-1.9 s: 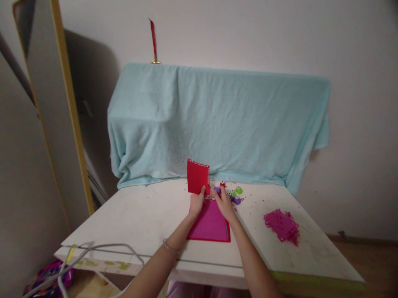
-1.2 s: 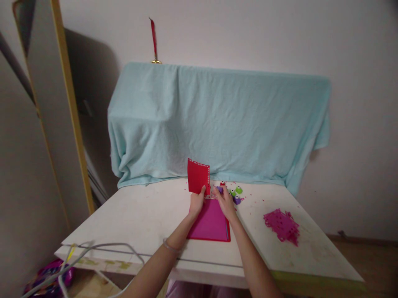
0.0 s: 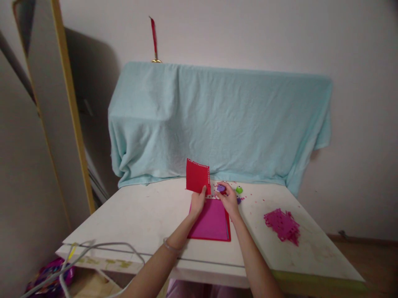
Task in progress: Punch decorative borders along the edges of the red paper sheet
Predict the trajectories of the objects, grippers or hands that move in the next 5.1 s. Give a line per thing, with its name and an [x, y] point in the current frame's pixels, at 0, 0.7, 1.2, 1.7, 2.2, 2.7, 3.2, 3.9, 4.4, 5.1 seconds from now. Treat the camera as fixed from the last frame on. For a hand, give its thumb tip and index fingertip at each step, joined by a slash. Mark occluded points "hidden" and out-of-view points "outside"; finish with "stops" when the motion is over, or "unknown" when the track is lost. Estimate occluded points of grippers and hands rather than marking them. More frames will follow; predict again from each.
purple craft punch: [221, 189] [221, 189] [220, 190] [222, 188] [232, 188] [234, 188] [233, 185] stops
right hand: [217, 192]/[219, 184] [216, 193]/[218, 185] [216, 193]/[216, 187] [226, 184]/[217, 188] [236, 183]/[229, 193] [237, 184]/[233, 192] [238, 184]/[229, 185] stops

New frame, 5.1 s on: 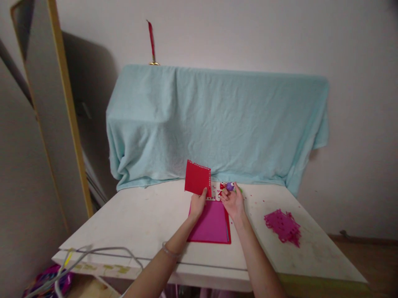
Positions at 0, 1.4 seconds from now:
red paper sheet: [198, 179] [210, 182]
left hand: [207, 188]/[207, 191] [215, 192]/[217, 198]

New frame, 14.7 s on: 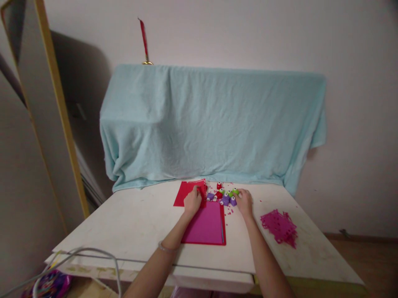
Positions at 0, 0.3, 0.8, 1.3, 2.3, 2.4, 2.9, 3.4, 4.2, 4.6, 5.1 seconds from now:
red paper sheet: [188, 193] [188, 193] [188, 193] [189, 193] [185, 193] [185, 193] [188, 192] [194, 192] [193, 192] [196, 191] [201, 182]
left hand: [200, 191]/[199, 189] [198, 192]/[199, 188] [200, 194]/[203, 182] [201, 194]/[204, 182] [199, 189]/[200, 188] [199, 189]/[199, 187] [206, 191]/[200, 188] [189, 187]/[183, 186] [188, 191]/[178, 191] [188, 189]/[183, 188] [190, 180]/[192, 182]

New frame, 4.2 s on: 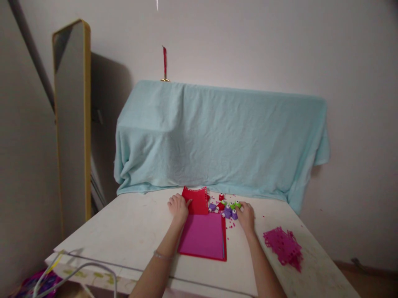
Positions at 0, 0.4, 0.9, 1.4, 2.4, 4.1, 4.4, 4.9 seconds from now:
red paper sheet: [195, 201] [198, 200] [204, 191] [195, 182] [193, 184] [194, 183] stops
left hand: [190, 199]/[180, 199] [190, 198]/[185, 197] [193, 189]/[195, 191] [190, 188]/[192, 189] [191, 190]/[190, 193] [192, 192]/[190, 193] stops

